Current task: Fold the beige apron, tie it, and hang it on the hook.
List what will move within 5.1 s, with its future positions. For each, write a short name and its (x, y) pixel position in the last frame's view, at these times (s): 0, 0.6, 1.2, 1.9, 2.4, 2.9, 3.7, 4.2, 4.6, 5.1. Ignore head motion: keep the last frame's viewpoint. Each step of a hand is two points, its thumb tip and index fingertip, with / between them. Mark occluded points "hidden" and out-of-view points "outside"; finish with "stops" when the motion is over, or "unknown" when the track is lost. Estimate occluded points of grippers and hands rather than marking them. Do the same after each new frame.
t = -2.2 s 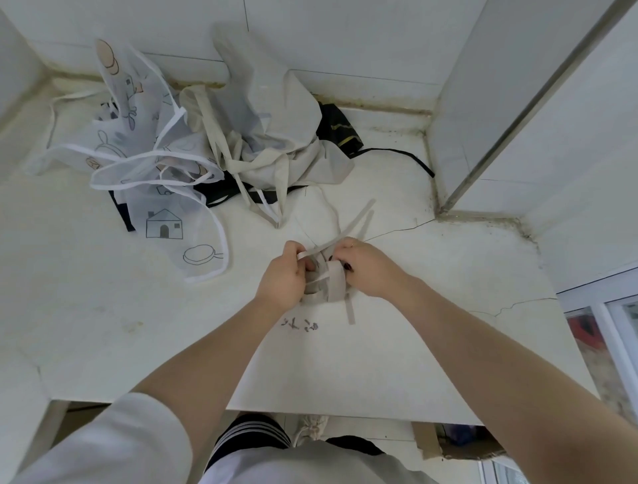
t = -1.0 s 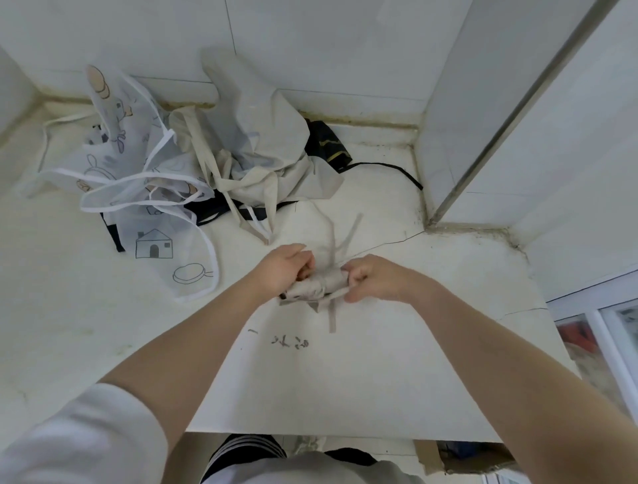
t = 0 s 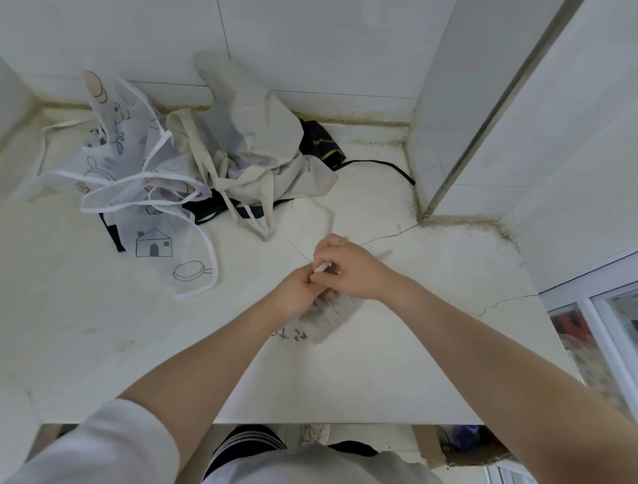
beige apron with dark striped patch: (327, 312) (330, 284) (320, 296) (316, 296) (337, 291) (324, 291) (329, 304) (323, 298) (334, 292) (326, 309)
left hand: (332, 275)/(336, 287) (316, 271)/(317, 291) (313, 273)/(323, 282) (319, 268)/(321, 269) (315, 275)/(324, 283) (279, 289)/(300, 284) (329, 279)/(328, 284) (313, 269)/(321, 281) (314, 277)/(311, 294) (318, 282)/(319, 301)
right hand: (312, 276)/(312, 276) (342, 261)/(346, 265) (323, 301)/(329, 301) (326, 275)/(318, 284) (338, 249)/(321, 239) (351, 283)/(332, 284) (333, 244)/(315, 262) (342, 270)/(322, 259) (350, 256)/(342, 249) (293, 254)/(288, 247)

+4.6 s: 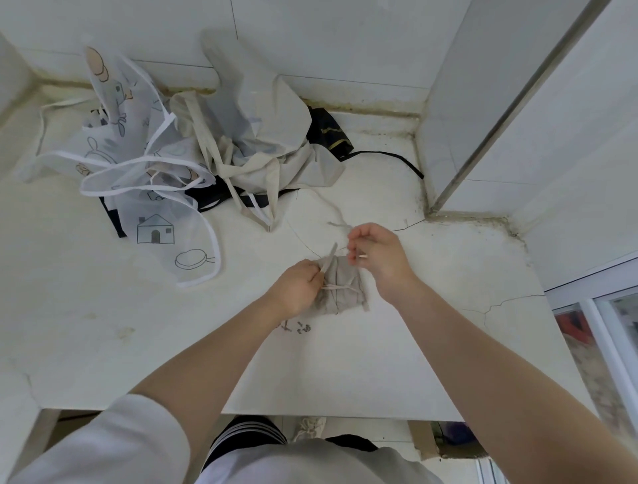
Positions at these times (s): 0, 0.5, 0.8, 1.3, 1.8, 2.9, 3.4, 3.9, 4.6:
beige apron with dark striped patch: (339, 285) (331, 303) (326, 304) (322, 304) (340, 303) (329, 284) (325, 263) (325, 280) (319, 252)
left hand: (319, 269)/(316, 287) (324, 275)/(324, 294) (319, 274)/(329, 286) (324, 274)/(328, 283) (323, 283)/(327, 282) (313, 257)/(309, 263) (307, 230)/(297, 246) (316, 233)/(309, 252) (329, 200)/(330, 219)
right hand: (357, 249)/(349, 242) (299, 245)/(295, 238) (327, 265)/(309, 235) (331, 278)/(318, 266) (328, 283)/(334, 286) (351, 279)/(356, 292) (345, 232)/(360, 259) (346, 240)/(353, 263) (326, 216)/(317, 196)

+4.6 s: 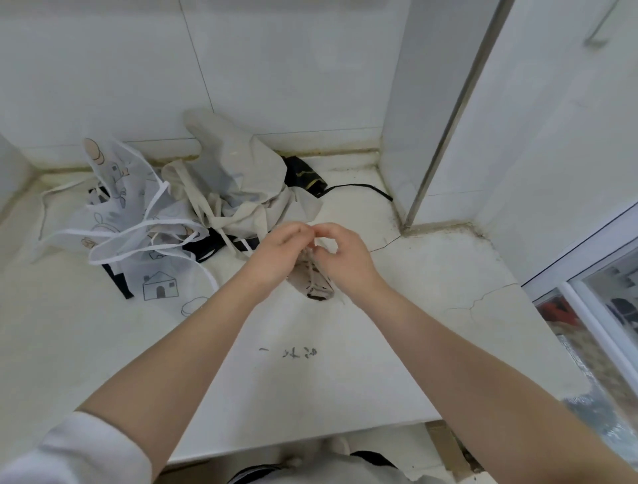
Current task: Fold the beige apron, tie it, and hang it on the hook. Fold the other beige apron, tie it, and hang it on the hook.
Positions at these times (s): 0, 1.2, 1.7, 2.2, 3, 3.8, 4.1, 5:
beige apron with dark striped patch: (311, 276) (471, 214) outside outside outside outside stops
left hand: (312, 230)/(316, 246) (476, 212)/(478, 173) outside outside outside outside (323, 113)/(325, 118) (201, 203)/(209, 178)
right hand: (312, 245)/(301, 229) (510, 129)/(517, 131) outside outside outside outside (388, 70)/(372, 79) (247, 208)/(243, 203)

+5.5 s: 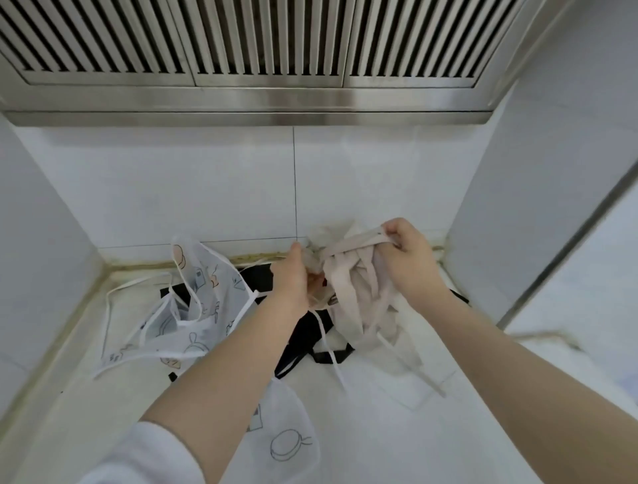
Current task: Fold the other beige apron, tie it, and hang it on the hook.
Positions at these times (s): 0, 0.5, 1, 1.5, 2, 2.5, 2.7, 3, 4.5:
beige apron with utensil print: (359, 289) outside outside outside hidden outside outside outside (387, 400)
left hand: (299, 244)/(309, 255) (427, 322)/(428, 324) outside outside outside outside (337, 469)/(319, 406) (404, 358)/(391, 366) (349, 378)/(355, 344)
right hand: (379, 242)/(372, 236) (367, 462)/(372, 452) outside outside unknown

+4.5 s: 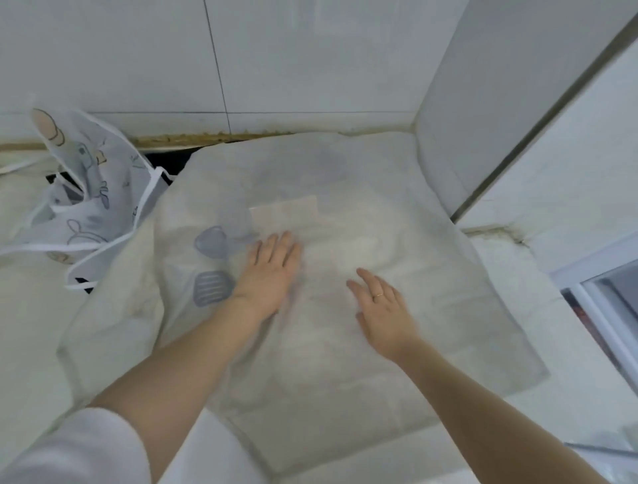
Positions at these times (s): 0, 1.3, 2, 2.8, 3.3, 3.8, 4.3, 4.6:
beige apron with utensil print: (324, 294) (319, 346) (288, 300) (306, 308) (324, 327) (327, 315) (322, 319) (319, 311)
left hand: (286, 275)/(295, 241) (289, 422)/(278, 421) (365, 357)/(349, 341) (405, 347)/(350, 322) (423, 398)/(345, 338) (378, 430)/(334, 344) (240, 247)/(248, 225) (227, 211)/(220, 215)
right hand: (361, 319)/(351, 287) (438, 368)/(439, 371) (374, 304)/(374, 283) (516, 319)/(509, 316) (457, 347)/(443, 310) (441, 352)/(436, 312) (335, 274)/(331, 258) (309, 242)/(309, 226)

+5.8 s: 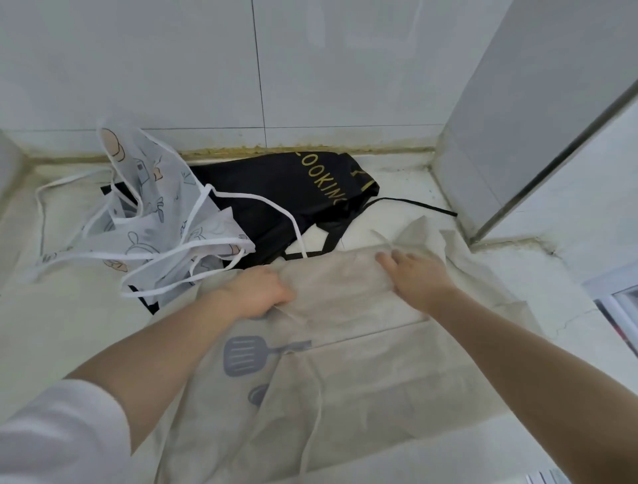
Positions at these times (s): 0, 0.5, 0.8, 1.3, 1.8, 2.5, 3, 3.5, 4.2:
beige apron with utensil print: (344, 354) (326, 369) (328, 373) (321, 360) (327, 362) (324, 362) (328, 364) (321, 369) (331, 358)
left hand: (266, 296)/(276, 301) (256, 320)/(265, 315) (335, 294)/(330, 295) (407, 316)/(372, 263) (391, 330)/(368, 270) (402, 333)/(371, 270) (400, 332)/(370, 270) (313, 293)/(328, 276) (240, 291)/(249, 258)
right hand: (400, 282)/(381, 257) (420, 310)/(405, 281) (407, 268)/(402, 264) (425, 247)/(442, 260) (457, 264)/(463, 259) (490, 273)/(482, 278) (464, 300)/(455, 303) (409, 306)/(383, 285) (337, 314)/(331, 293)

